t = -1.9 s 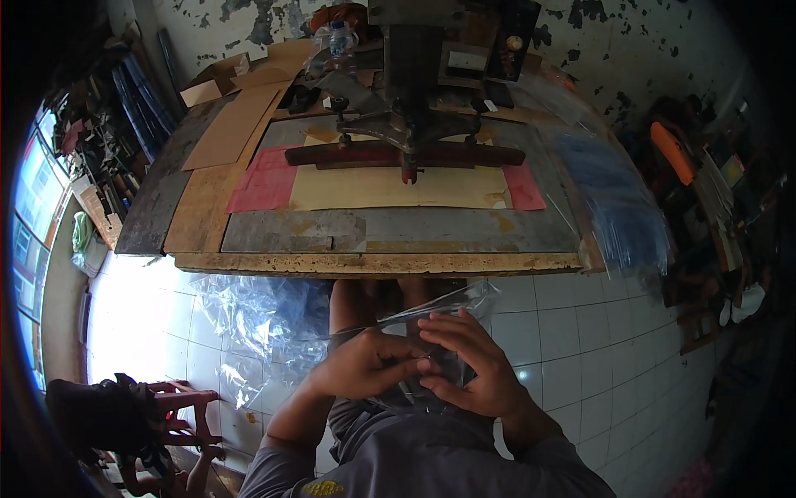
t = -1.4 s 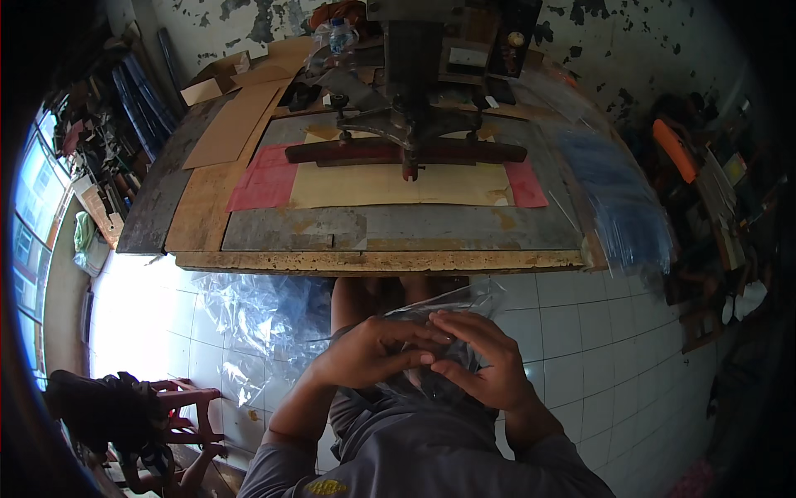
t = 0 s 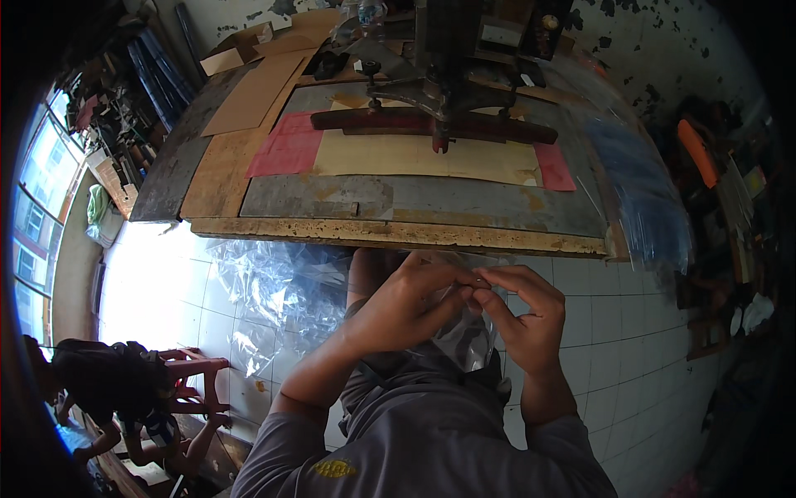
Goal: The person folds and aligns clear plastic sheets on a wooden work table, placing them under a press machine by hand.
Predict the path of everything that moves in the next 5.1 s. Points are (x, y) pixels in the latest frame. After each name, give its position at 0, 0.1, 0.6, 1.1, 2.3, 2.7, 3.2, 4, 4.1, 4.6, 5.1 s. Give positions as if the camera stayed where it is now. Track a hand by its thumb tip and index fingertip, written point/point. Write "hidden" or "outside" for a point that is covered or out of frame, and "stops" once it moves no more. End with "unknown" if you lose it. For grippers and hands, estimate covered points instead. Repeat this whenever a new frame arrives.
clear plastic sheet: (458, 317) (460, 317) (459, 317) (465, 316) (447, 261) (445, 257) (445, 255) (445, 260) (442, 268) (431, 301) (432, 314)
left hand: (463, 300)/(475, 282) (464, 301)/(474, 281) (463, 296)/(476, 275) (457, 303)/(457, 280) (369, 207)/(366, 174) (377, 205)/(378, 181) (368, 197)/(374, 183) (394, 219)/(387, 209) (408, 227)/(399, 214) (431, 249)/(435, 239) (436, 249)/(441, 246)
right hand: (480, 294)/(484, 271) (482, 291)/(485, 271) (481, 286)/(482, 264) (499, 276)/(501, 263) (538, 194)/(538, 187) (534, 200)/(535, 193) (538, 198)/(537, 192) (553, 215)/(547, 190) (516, 254)/(520, 199) (459, 269)/(455, 260) (472, 277)/(464, 267)

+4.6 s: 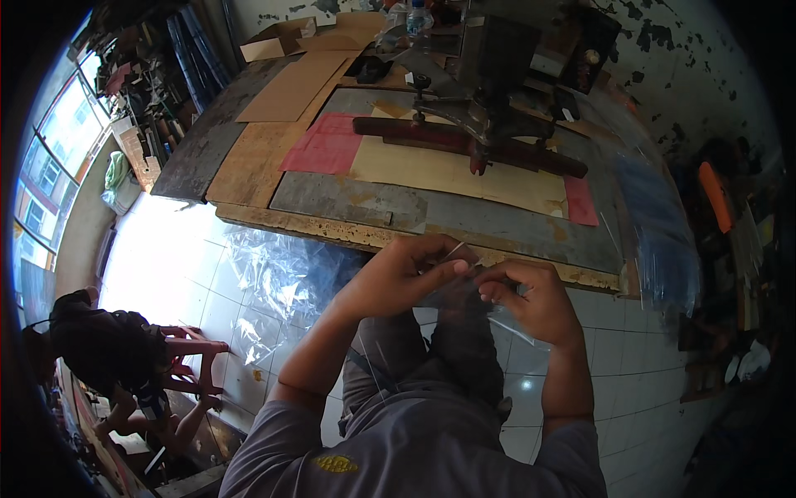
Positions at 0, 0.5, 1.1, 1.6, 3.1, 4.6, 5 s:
clear plastic sheet: (454, 317) (454, 329) (453, 330) (451, 322) (429, 290) (438, 303) (434, 303)
left hand: (463, 268)/(466, 258) (467, 269)/(470, 266) (465, 267)/(466, 265) (450, 254)/(451, 253) (394, 191)/(404, 195) (393, 197)/(401, 204) (389, 199)/(398, 205)
right hand: (484, 290)/(481, 280) (496, 299)/(490, 289) (494, 300)/(491, 291) (490, 303)/(491, 269) (517, 293)/(517, 279) (521, 301)/(523, 313) (530, 287)/(533, 288)

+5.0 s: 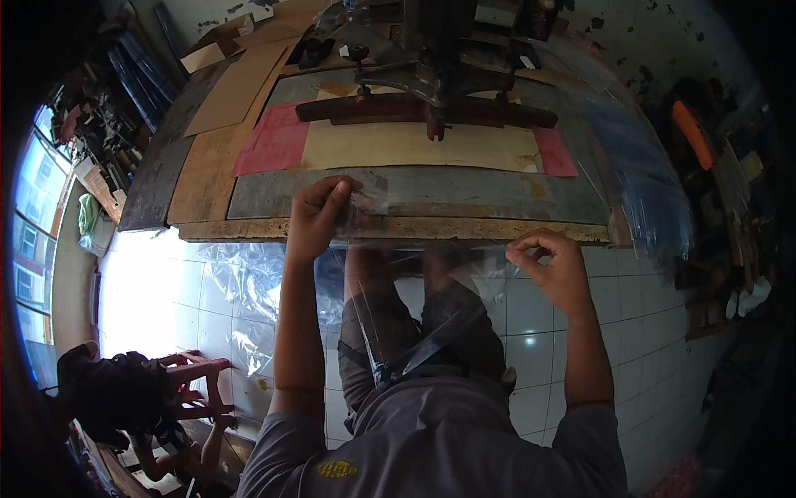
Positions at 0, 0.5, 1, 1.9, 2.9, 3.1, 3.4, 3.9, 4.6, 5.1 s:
clear plastic sheet: (413, 286) (413, 287) (415, 286) (414, 287) (415, 285) (414, 285) (421, 283) (428, 270) (419, 278) (416, 275)
right hand: (513, 253)/(517, 253) (514, 247)/(515, 248) (521, 249)/(525, 247) (512, 248)/(515, 241) (510, 253)/(517, 240) (511, 249)/(517, 240) (530, 238)/(537, 226) (542, 207)/(548, 188) (518, 231)/(511, 231) (519, 227)/(509, 231)

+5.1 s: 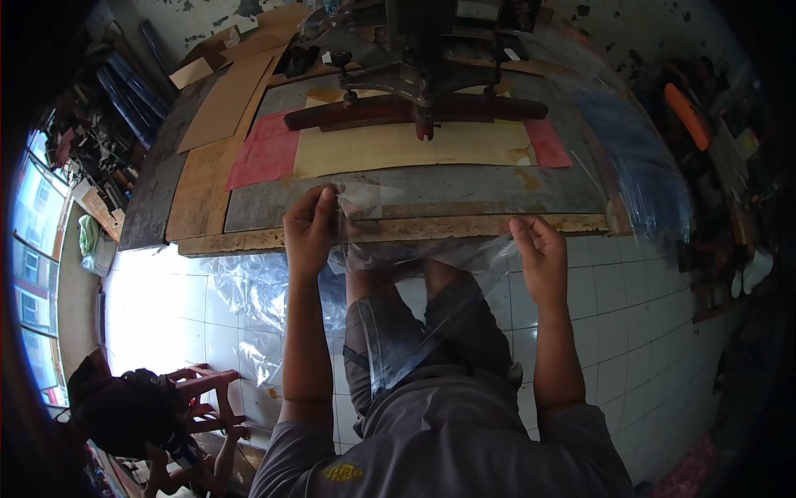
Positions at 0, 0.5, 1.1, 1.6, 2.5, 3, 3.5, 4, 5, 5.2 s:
clear plastic sheet: (414, 276) (416, 277) (425, 276) (422, 276) (420, 277) (438, 272) (440, 245) (441, 235) (441, 237) (440, 245)
left hand: (328, 190)/(340, 191) (330, 190)/(341, 192) (334, 193)/(347, 194) (333, 194)/(345, 194) (332, 193)/(344, 194) (347, 195)/(358, 195) (362, 176)/(361, 178) (359, 181)/(360, 182) (357, 176)/(356, 176) (358, 166)/(349, 155)
right hand: (515, 222)/(506, 226) (511, 228)/(506, 227) (529, 219)/(519, 214) (523, 217)/(515, 213) (520, 219)/(513, 218) (545, 198)/(534, 194) (525, 169)/(522, 173) (529, 174)/(525, 171) (525, 173)/(531, 170) (519, 155)/(523, 153)

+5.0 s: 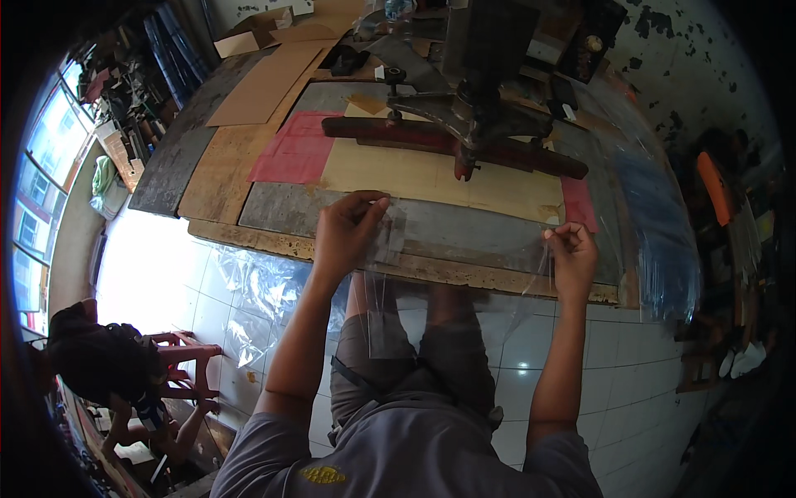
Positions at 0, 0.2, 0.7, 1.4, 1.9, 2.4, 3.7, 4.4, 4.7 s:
clear plastic sheet: (454, 280) (451, 287) (449, 266) (452, 247) (452, 249) (448, 251) (460, 236) stops
left hand: (384, 203)/(381, 200) (386, 191)/(379, 177) (383, 175)/(379, 172) (375, 183)/(381, 173) (378, 175)/(382, 166) (377, 175)/(380, 167) (374, 171)/(373, 168) (374, 169)/(376, 163) (378, 168)/(378, 161)
right hand: (549, 232)/(556, 230) (547, 212)/(552, 210) (534, 199)/(534, 193) (535, 206)/(530, 194) (535, 199)/(530, 186) (536, 208)/(530, 194) (537, 206)/(532, 191) stops

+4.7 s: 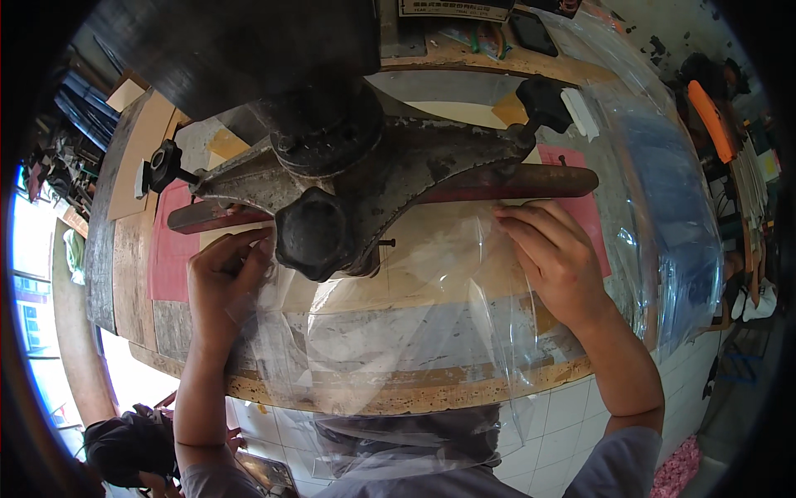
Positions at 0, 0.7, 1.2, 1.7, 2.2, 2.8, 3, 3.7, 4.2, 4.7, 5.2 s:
clear plastic sheet: (388, 336) (378, 350) (380, 351) (381, 353) (379, 351) (389, 356) (409, 344) (433, 310) (430, 300) (428, 308) (432, 308)
left hand: (262, 248)/(262, 233) (271, 249)/(269, 232) (272, 248)/(273, 230) (271, 248)/(271, 229) (271, 247)/(272, 230) (270, 244)/(273, 229) (279, 241)/(278, 224) (274, 372)/(241, 359) (289, 337)/(260, 337) (295, 333)/(264, 335) (295, 331)/(265, 336)
right hand: (518, 241)/(509, 221) (528, 232)/(513, 215) (531, 230)/(518, 216) (532, 228)/(521, 214) (533, 227)/(523, 214) (532, 224)/(518, 211) (529, 224)/(516, 209) (557, 362)/(585, 331) (551, 354)/(590, 329) (538, 334)/(589, 334) (533, 334)/(590, 333)

